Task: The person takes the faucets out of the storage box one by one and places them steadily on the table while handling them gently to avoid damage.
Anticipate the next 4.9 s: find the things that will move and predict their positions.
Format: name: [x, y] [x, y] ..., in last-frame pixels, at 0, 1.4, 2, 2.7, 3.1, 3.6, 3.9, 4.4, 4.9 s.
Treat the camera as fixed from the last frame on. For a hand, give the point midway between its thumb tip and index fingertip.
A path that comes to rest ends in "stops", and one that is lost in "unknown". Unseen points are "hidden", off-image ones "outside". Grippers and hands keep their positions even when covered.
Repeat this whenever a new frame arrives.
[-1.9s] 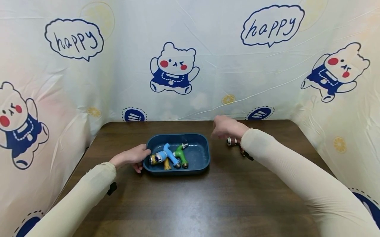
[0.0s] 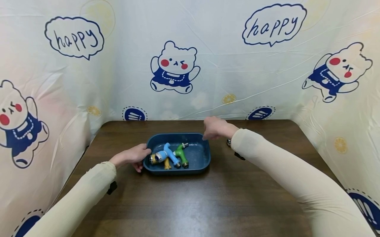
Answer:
right hand: [201, 137] [192, 143] [187, 144] [186, 146] [182, 147] [178, 151] [177, 153] [176, 154] [179, 153]

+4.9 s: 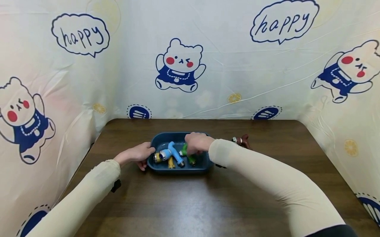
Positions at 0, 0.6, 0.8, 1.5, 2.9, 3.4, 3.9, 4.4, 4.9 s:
green faucet: [188, 152] [189, 152] [189, 152] [190, 153] [191, 152] [191, 152] [191, 150] [192, 147] [193, 146]

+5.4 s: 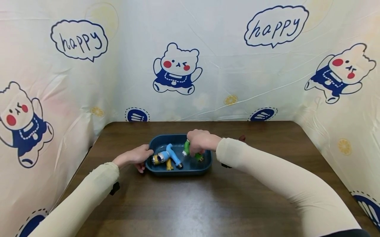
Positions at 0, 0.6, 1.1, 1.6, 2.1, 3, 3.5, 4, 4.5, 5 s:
green faucet: [191, 149] [194, 148] [196, 148] [199, 148] [201, 147] [207, 144] [212, 144] [216, 144] [221, 144] [224, 145]
right hand: [186, 152] [189, 152] [192, 151] [194, 151] [197, 151] [204, 148] [210, 149] [214, 149] [219, 149] [222, 151]

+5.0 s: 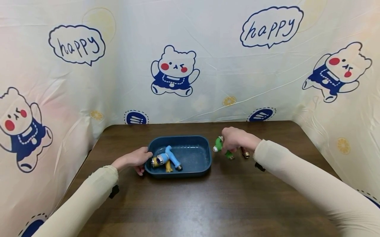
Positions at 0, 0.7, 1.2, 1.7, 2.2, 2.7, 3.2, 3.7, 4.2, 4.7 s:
green faucet: [223, 145] [227, 147] [230, 147] [234, 147] [238, 148] [241, 148] [244, 149] [248, 150] [253, 150] [255, 151]
right hand: [221, 152] [226, 153] [228, 154] [232, 154] [235, 155] [238, 154] [242, 155] [245, 156] [250, 156] [253, 157]

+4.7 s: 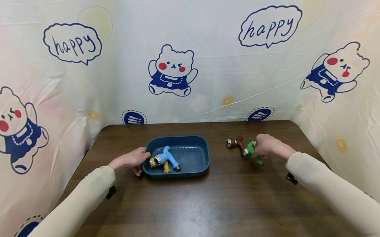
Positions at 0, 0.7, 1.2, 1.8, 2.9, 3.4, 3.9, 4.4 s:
green faucet: [254, 151] [258, 151] [260, 150] [263, 150] [266, 148] [267, 147] stops
right hand: [251, 157] [255, 158] [257, 158] [259, 157] [264, 154] [263, 153] stops

